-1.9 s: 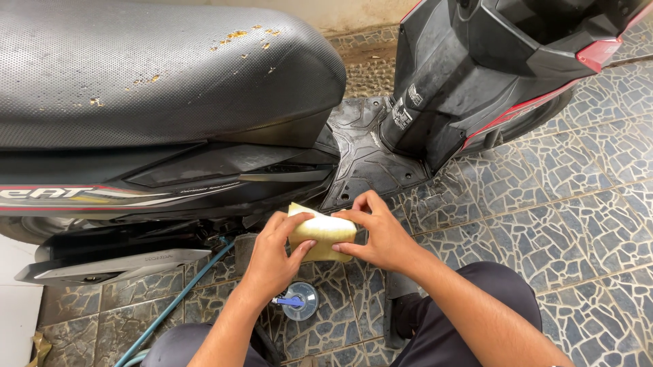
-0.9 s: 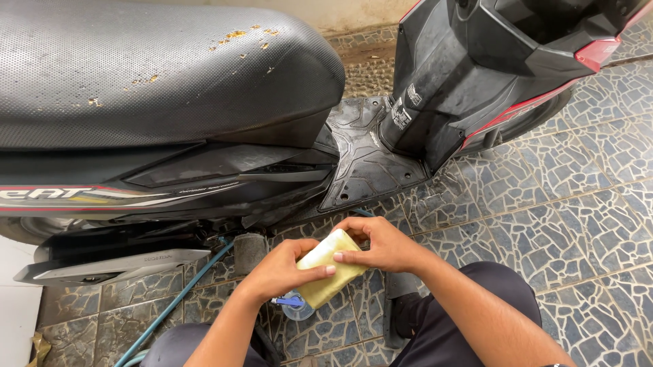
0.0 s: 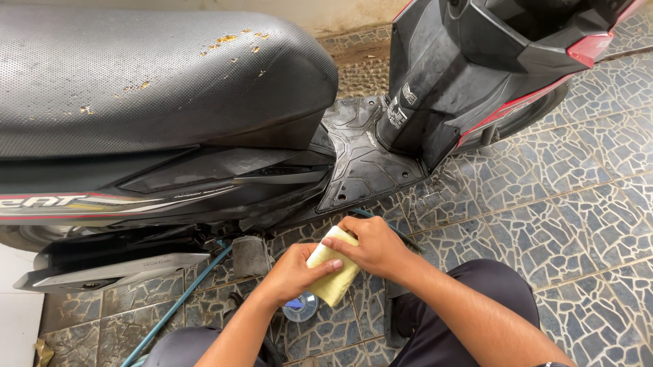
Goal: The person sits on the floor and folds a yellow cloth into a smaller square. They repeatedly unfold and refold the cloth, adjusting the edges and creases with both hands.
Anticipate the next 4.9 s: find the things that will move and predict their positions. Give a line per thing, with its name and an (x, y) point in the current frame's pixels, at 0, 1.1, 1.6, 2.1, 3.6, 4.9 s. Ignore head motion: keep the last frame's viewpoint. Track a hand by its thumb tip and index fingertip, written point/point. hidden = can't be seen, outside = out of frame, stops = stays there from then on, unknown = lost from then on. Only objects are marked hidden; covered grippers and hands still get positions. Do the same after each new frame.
folded yellow cloth: (333, 266) (332, 256) (334, 244) (328, 252) (320, 253) (320, 255)
left hand: (341, 263)/(338, 268) (335, 253)/(339, 247) (330, 242)/(321, 223) (313, 236)/(317, 227) (309, 232)/(310, 225) (311, 239)/(310, 230)
right hand: (325, 240)/(340, 240) (335, 223)/(332, 216) (338, 214)/(331, 225) (328, 218)/(341, 240) (316, 231)/(325, 239) (318, 237)/(328, 243)

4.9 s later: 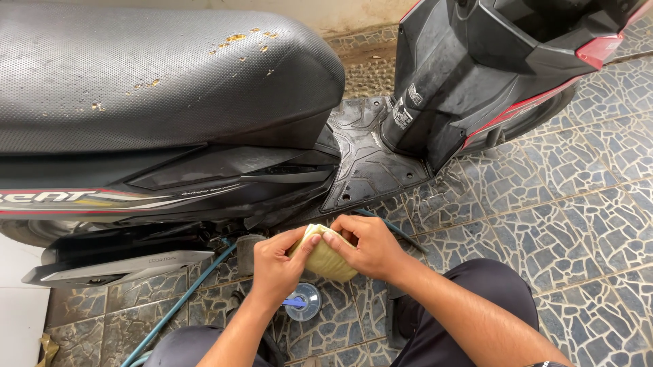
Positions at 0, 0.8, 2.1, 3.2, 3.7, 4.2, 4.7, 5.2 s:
folded yellow cloth: (326, 255) (336, 263) (328, 263) (323, 249) (324, 248) (322, 241) (324, 239) (324, 244)
left hand: (318, 238)/(317, 229) (324, 246)/(322, 240) (316, 236)/(316, 248) (298, 224)/(300, 247) (317, 240)/(312, 225) (305, 228)/(305, 223) (313, 237)/(307, 216) (311, 238)/(311, 225)
right hand: (325, 236)/(334, 243) (336, 224)/(334, 234) (321, 253)/(343, 254) (325, 244)/(335, 247) (327, 243)/(331, 239) (334, 232)/(334, 222) (340, 220)/(336, 216) (337, 229)/(335, 210)

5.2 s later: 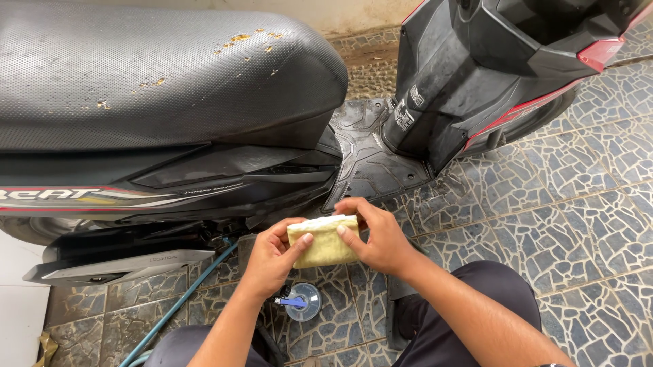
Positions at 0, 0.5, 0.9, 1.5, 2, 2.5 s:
folded yellow cloth: (323, 242) (328, 247) (328, 257) (326, 239) (320, 232) (316, 231)
left hand: (311, 236)/(311, 223) (321, 243)/(323, 228) (321, 249)/(319, 223) (313, 233)/(312, 219) (313, 227)/(309, 214) (314, 229)/(313, 212)
right hand: (337, 227)/(335, 208) (327, 242)/(333, 226) (329, 244)/(336, 243) (331, 231)/(337, 231) (313, 252)/(319, 198) (303, 253)/(308, 198)

